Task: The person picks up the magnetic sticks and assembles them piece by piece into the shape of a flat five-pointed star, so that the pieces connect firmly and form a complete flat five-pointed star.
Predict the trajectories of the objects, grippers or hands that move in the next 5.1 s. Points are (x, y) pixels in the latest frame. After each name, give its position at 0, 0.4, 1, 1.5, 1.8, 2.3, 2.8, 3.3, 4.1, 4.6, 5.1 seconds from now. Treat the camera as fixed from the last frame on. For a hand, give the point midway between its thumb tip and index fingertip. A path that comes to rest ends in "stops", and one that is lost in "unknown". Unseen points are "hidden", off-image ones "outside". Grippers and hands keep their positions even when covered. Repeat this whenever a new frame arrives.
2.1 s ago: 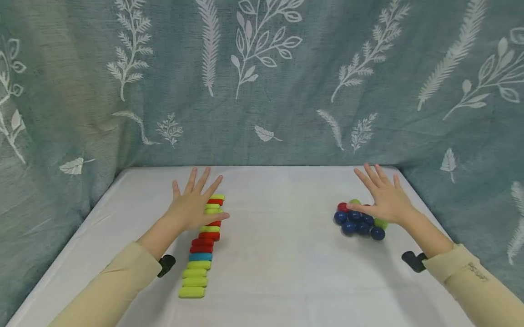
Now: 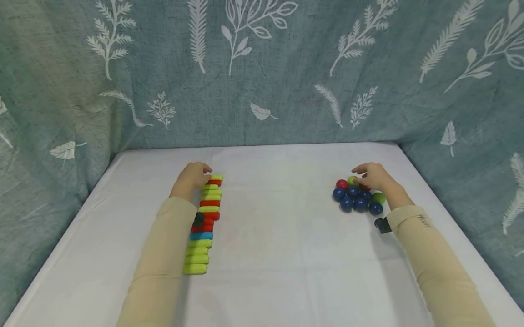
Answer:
lime green magnetic stick: (215, 178) (215, 178) (218, 178) (231, 178) (241, 181) (251, 187) (260, 191) (268, 194) (271, 201) (278, 205) (281, 206)
green magnetic ball: (353, 182) (353, 181) (349, 177) (336, 176) (325, 178) (299, 187) (284, 191) stops
left hand: (202, 174) (202, 176) (206, 175) (217, 177) (226, 180) (238, 186) (248, 190) (255, 193) (255, 195) (209, 177) (202, 181)
right hand: (339, 175) (339, 177) (335, 174) (323, 173) (312, 175) (288, 183) (274, 186) stops

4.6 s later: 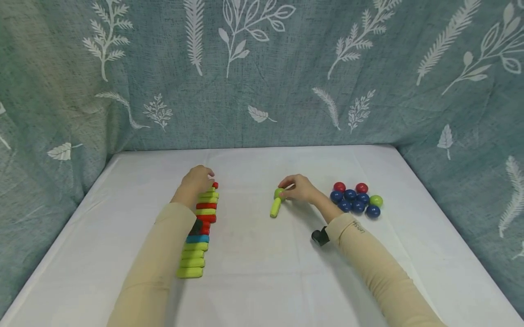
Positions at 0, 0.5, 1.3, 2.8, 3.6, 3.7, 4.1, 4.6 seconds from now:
lime green magnetic stick: (276, 208) (279, 208) (280, 207) (279, 206) (283, 205) (283, 205) (284, 203) (277, 197)
green magnetic ball: (279, 194) (280, 194) (277, 194) (274, 194) (274, 194) (274, 194) (272, 193) (263, 194)
red magnetic stick: (215, 185) (211, 184) (240, 186) (265, 191) (266, 202) (265, 203) (259, 208) (256, 208)
left hand: (206, 179) (199, 183) (228, 185) (261, 188) (264, 192) (264, 192) (265, 193) (256, 192)
right hand: (269, 191) (269, 190) (267, 189) (264, 188) (274, 184) (278, 183) (303, 179) (335, 174)

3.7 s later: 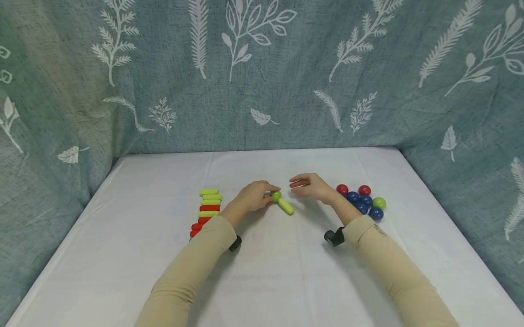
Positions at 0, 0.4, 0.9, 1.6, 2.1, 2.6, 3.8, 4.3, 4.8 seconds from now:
lime green magnetic stick: (286, 206) (286, 205) (279, 199) (278, 195) (278, 195) (279, 195) (279, 195) (276, 196) (269, 201)
green magnetic ball: (276, 195) (275, 195) (266, 195) (264, 195) (263, 195) (265, 195) (264, 195) (262, 199) (264, 209)
red magnetic stick: (267, 203) (261, 209) (258, 209) (259, 210) (259, 209) (261, 209) (260, 209) (265, 216) (279, 222)
red magnetic ball: (364, 191) (364, 191) (364, 191) (364, 190) (360, 184) (337, 177) (293, 194) (289, 192) (272, 189)
left hand: (266, 193) (267, 194) (259, 193) (256, 192) (256, 192) (257, 192) (257, 192) (254, 199) (256, 212)
right hand: (280, 184) (305, 180) (337, 176) (347, 186) (345, 179) (323, 173) (280, 191) (281, 187) (278, 205)

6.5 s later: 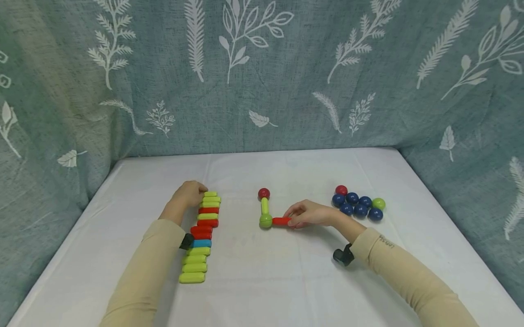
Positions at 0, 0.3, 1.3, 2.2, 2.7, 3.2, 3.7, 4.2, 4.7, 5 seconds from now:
lime green magnetic stick: (209, 193) (207, 194) (271, 185) (271, 190) stops
red magnetic ball: (341, 190) (341, 190) (341, 190) (341, 190) (341, 190) (341, 190) (341, 190) (340, 191) (326, 189) (306, 191)
left hand: (197, 192) (196, 192) (259, 185) (257, 190) stops
right hand: (276, 220) (276, 220) (276, 222) (275, 221) (281, 217) (307, 185) (325, 181) (324, 186) (311, 184) (292, 186)

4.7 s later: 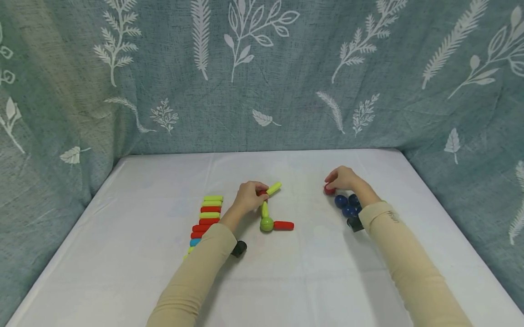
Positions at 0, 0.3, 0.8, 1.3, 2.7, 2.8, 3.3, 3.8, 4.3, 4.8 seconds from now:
lime green magnetic stick: (265, 210) (265, 212) (264, 212) (264, 213) (281, 223) stops
green magnetic ball: (267, 225) (266, 227) (265, 228) (265, 229) (298, 225) stops
red magnetic stick: (284, 225) (284, 227) (283, 228) (282, 229) (300, 208) stops
red magnetic ball: (264, 195) (263, 196) (263, 198) (262, 198) (267, 219) (267, 220) (269, 226) stops
lime green magnetic stick: (273, 189) (274, 191) (274, 193) (274, 194) (264, 205) (264, 207) stops
red magnetic ball: (329, 189) (309, 191) (291, 191) (287, 189) (260, 193) (259, 195) stops
lime green magnetic stick: (214, 198) (214, 198) (214, 198) (214, 198) (214, 198) (214, 198) (214, 198) (214, 198) (214, 197) (239, 187)
left hand: (258, 192) (258, 193) (257, 195) (257, 196) (258, 218) (259, 219) (250, 215) (202, 192) (202, 195) (225, 186)
right hand: (314, 184) (295, 186) (278, 184) (274, 183) (283, 222) (285, 221) stops

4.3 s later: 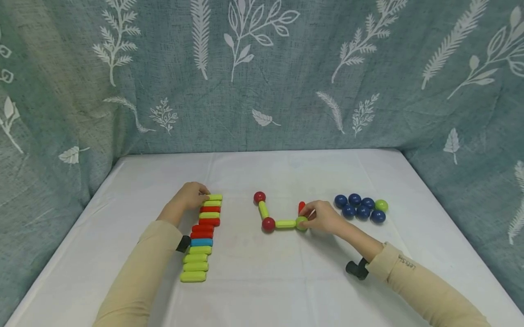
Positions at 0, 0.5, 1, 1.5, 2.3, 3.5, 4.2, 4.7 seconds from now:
lime green magnetic stick: (214, 197) (238, 187) (270, 187) (269, 189) stops
green magnetic ball: (382, 206) (382, 206) (382, 206) (382, 206) hidden (381, 200) (323, 182) (291, 188)
left hand: (201, 195) (225, 186) (255, 189) (255, 193) stops
right hand: (288, 220) (288, 220) (289, 220) (288, 220) (337, 190) (365, 194) (310, 179) (280, 185)

